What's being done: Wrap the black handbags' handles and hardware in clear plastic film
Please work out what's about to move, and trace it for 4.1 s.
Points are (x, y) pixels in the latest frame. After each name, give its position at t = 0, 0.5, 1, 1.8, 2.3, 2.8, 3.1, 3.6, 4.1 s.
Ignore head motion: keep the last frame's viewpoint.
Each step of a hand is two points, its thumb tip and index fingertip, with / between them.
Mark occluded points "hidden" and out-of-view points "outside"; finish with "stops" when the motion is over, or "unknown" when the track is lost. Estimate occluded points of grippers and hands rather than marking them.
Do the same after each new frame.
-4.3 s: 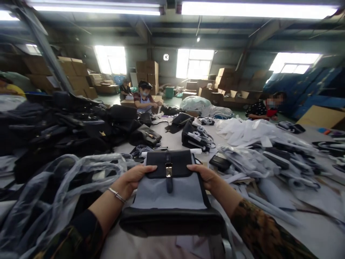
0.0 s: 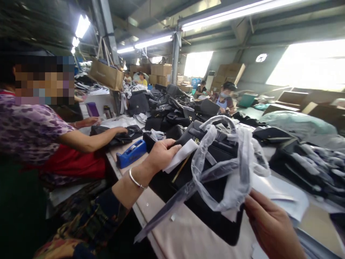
black handbag with plastic-wrapped straps: (208, 176) outside outside outside outside outside outside outside outside
left hand: (182, 147)/(182, 150) (196, 232)/(189, 239) outside outside (202, 233)/(198, 231) (186, 238)/(186, 232) outside outside/(160, 258) (172, 226)/(174, 219)

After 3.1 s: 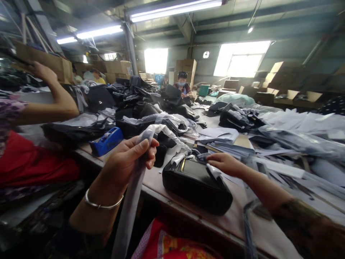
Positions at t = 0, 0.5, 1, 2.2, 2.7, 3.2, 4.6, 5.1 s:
black handbag with plastic-wrapped straps: (197, 183) (196, 181) (196, 180) (193, 178) (182, 178) (169, 168) (200, 187) (210, 185)
left hand: (152, 142)/(156, 145) (143, 180)/(150, 176) (157, 168)/(158, 165) (103, 132)/(110, 135) (109, 142)/(122, 153) (115, 157)/(139, 165) (172, 152)/(176, 155) (178, 156)/(183, 161)
right hand: (208, 162)/(203, 161) (190, 154)/(189, 156) (189, 154)/(189, 156) (187, 155)/(188, 157) (184, 153)/(184, 154) (168, 140)/(170, 137) (167, 177)/(166, 189) (176, 176)/(176, 185)

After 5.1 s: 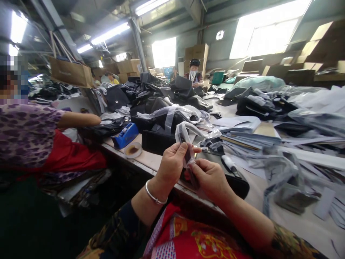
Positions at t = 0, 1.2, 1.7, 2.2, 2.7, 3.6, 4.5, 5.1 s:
black handbag with plastic-wrapped straps: (222, 171) (215, 169) (216, 167) (204, 162) (211, 168) (213, 162) (210, 162) (210, 163)
left hand: (189, 143)/(194, 149) (191, 110)/(192, 109) (201, 119)/(202, 122) (198, 113)/(198, 119) (202, 145)/(201, 150) (204, 164)/(198, 164) (199, 178)/(201, 179) (204, 181)/(207, 186)
right hand: (187, 162)/(188, 172) (197, 217)/(205, 222) (255, 251)/(248, 250) (217, 169)/(221, 182) (206, 161)/(204, 162) (205, 168)/(204, 170) (198, 177)/(197, 183) (197, 175)/(198, 178)

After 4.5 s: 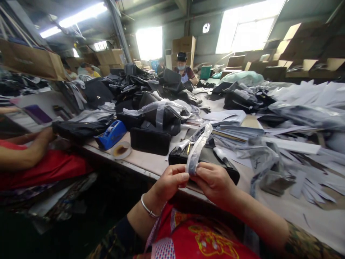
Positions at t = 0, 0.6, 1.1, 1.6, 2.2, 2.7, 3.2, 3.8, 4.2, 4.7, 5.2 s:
black handbag with plastic-wrapped straps: (204, 158) (204, 160) (204, 162) (204, 160) (204, 158) (202, 167) (202, 162) (201, 161) (201, 161) (202, 163) (204, 166)
left hand: (193, 176)/(196, 177) (198, 179)/(202, 183) (190, 174)/(185, 180) (197, 182)/(197, 185) (197, 167)/(195, 172) (191, 142)/(186, 151) (193, 137)/(188, 143) (194, 130)/(186, 131) (193, 136)/(188, 139) (190, 133)/(185, 139) (187, 140)/(181, 145)
right hand: (193, 176)/(191, 181) (192, 173)/(192, 176) (195, 186)/(196, 191) (190, 176)/(192, 180) (195, 165)/(199, 174) (192, 154)/(196, 161) (193, 128)/(199, 137) (189, 138)/(193, 141) (193, 128)/(197, 134) (193, 133)/(199, 135) (197, 133)/(202, 135)

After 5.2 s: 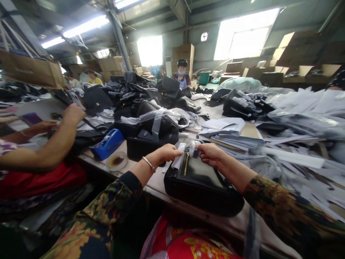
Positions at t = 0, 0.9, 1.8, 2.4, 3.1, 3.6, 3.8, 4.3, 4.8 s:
black handbag with plastic-wrapped straps: (202, 183) (193, 201) (189, 197) (189, 202) (188, 195) (190, 200) (189, 199) (195, 195) (200, 190)
left hand: (184, 153)/(178, 157) (186, 182)/(178, 172) (179, 180)/(182, 175) (180, 189)/(184, 189) (183, 192)/(181, 191) (185, 204)/(175, 189) (185, 201)/(176, 188) (186, 188)/(183, 193) (185, 183)/(183, 188)
right hand: (195, 146)/(200, 148) (183, 178)/(185, 179) (179, 182)/(179, 188) (178, 194)/(176, 200) (172, 181)/(183, 184) (177, 182)/(180, 178) (177, 181)/(179, 177) (177, 177)/(181, 171) (314, 182)/(306, 175)

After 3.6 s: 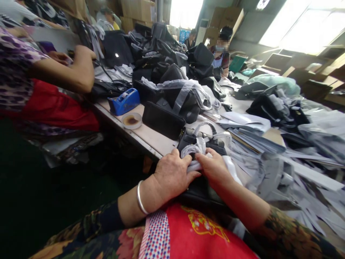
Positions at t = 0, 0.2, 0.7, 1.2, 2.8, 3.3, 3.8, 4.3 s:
left hand: (200, 174)/(189, 160) (201, 172)/(190, 159) (204, 162)/(196, 165) (197, 159)/(194, 162) unknown
right hand: (195, 155)/(196, 153) (195, 153)/(196, 152) (196, 150)/(198, 147) (322, 198)/(315, 190) (290, 201)/(292, 208) (302, 208)/(296, 207) (288, 208)/(286, 210) (297, 208)/(293, 207)

